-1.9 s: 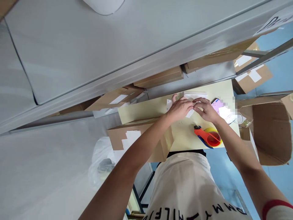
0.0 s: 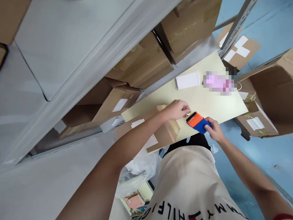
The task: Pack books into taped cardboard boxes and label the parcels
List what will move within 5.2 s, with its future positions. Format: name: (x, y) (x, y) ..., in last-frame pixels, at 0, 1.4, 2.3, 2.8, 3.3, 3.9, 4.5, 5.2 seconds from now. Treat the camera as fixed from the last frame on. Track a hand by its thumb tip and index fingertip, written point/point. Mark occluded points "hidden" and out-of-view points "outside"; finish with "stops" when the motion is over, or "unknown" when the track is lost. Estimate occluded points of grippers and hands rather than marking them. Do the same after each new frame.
cardboard box with white labels: (149, 131) (147, 134) (153, 142) (155, 139) (140, 130) (140, 132) (140, 134) (139, 131)
orange and blue tape dispenser: (198, 123) (183, 130) (180, 132) (190, 156) (173, 117) (179, 146) (160, 117) (176, 146)
left hand: (190, 112)/(189, 116) (161, 127)/(162, 115) (164, 120)/(162, 111) (152, 112)/(148, 106) (171, 133)/(166, 112) (171, 126)/(161, 106) (161, 134)/(150, 114) (154, 125)/(135, 113)
right hand: (203, 124)/(203, 126) (185, 120)/(180, 126) (185, 131)/(181, 115) (194, 158)/(194, 140) (182, 114)/(178, 101) (184, 148)/(187, 132) (170, 111)/(167, 101) (182, 146)/(184, 131)

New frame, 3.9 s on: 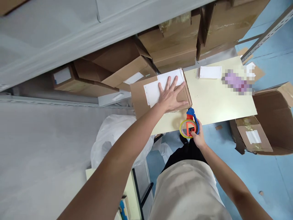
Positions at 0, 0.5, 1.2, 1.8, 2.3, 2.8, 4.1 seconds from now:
cardboard box with white labels: (160, 95) (157, 96) (156, 97) (148, 100) (141, 103) (132, 113) (115, 103)
orange and blue tape dispenser: (190, 124) (187, 87) (187, 124) (186, 105) (189, 127) (184, 135) outside
left hand: (187, 102)/(184, 81) (175, 108)/(170, 86) (171, 98)/(157, 81) unknown
right hand: (191, 132)/(196, 119) (189, 90)/(187, 83) (188, 130)/(192, 118) (190, 112)/(186, 99) (194, 129)/(189, 115) (190, 142)/(188, 125) (180, 20)/outside

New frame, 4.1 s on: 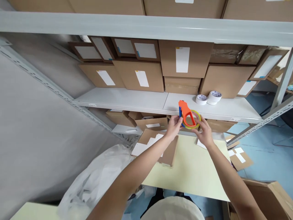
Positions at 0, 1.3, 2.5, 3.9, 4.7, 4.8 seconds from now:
cardboard box with white labels: (155, 147) (153, 149) (169, 157) stops
orange and blue tape dispenser: (189, 116) (188, 102) stops
left hand: (184, 117)/(181, 116) (134, 153)/(139, 155) (155, 149)/(153, 155) (200, 142)/(197, 145) (204, 140)/(204, 144) (203, 139)/(202, 143)
right hand: (192, 128)/(193, 120) (167, 173)/(174, 160) (188, 156)/(191, 163) (204, 149)/(200, 149) (204, 143)/(202, 144) (205, 143)/(204, 145)

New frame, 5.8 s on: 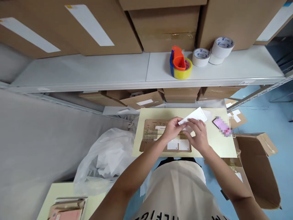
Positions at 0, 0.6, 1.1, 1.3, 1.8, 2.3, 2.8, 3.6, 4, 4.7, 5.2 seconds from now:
white adhesive label: (193, 117) (146, 145) (137, 146) (133, 135) (142, 138) (138, 134) (142, 137) (154, 130) (167, 120) (147, 145) (155, 150)
white label backing paper: hidden hidden hidden hidden hidden hidden hidden (144, 130) (138, 112) hidden hidden
left hand: (188, 124)/(184, 123) (138, 152)/(147, 148) (134, 149)/(143, 148) (137, 147)/(145, 146) (142, 143)/(147, 144) (145, 141)/(147, 143) (144, 143)/(144, 146) (138, 127)/(135, 130) (130, 107)/(126, 110) (152, 156)/(150, 151) (144, 150)/(143, 150)
right hand: (187, 129)/(187, 123) (146, 153)/(148, 148) (140, 149)/(139, 147) (143, 144)/(142, 142) (145, 143)/(143, 141) (148, 141)/(147, 140) (144, 145)/(143, 144) (160, 127)/(164, 132) (177, 124)/(180, 128) (154, 149)/(159, 150) (169, 158)/(173, 148)

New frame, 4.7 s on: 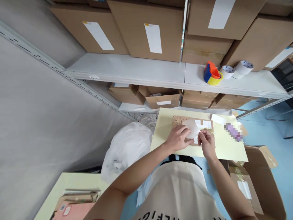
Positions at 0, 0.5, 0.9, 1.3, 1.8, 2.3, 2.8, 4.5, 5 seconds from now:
cardboard box with white labels: (193, 131) (193, 131) (193, 131) (193, 131) (193, 131) (193, 131) (191, 131) (268, 195) (260, 181)
white adhesive label: (192, 128) (199, 132) (196, 137) (194, 129) (193, 129) (193, 130) (193, 130) outside hidden
left hand: (192, 139)/(189, 135) (187, 132)/(185, 133) (186, 136)/(181, 132) (184, 129)/(180, 124) (188, 130)/(191, 127) (188, 147)/(191, 134) (181, 132)/(168, 121) outside/(281, 165) (276, 171)/(268, 155)
right hand: (200, 131)/(199, 135) (209, 140)/(208, 135) (206, 137)/(204, 138) (202, 130)/(201, 131) (197, 133)/(195, 128) (194, 146)/(193, 133) (210, 133)/(215, 130) outside outside

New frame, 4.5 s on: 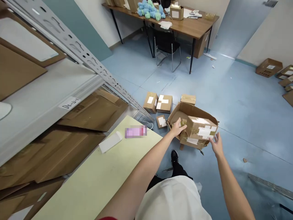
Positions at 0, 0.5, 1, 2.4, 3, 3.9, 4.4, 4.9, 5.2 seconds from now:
cardboard box with white labels: (201, 131) (195, 126) stops
left hand: (188, 126)/(181, 117) (161, 154)/(156, 138) outside outside outside unknown
right hand: (208, 137)/(217, 131) (176, 145)/(182, 134) outside outside outside outside outside outside outside

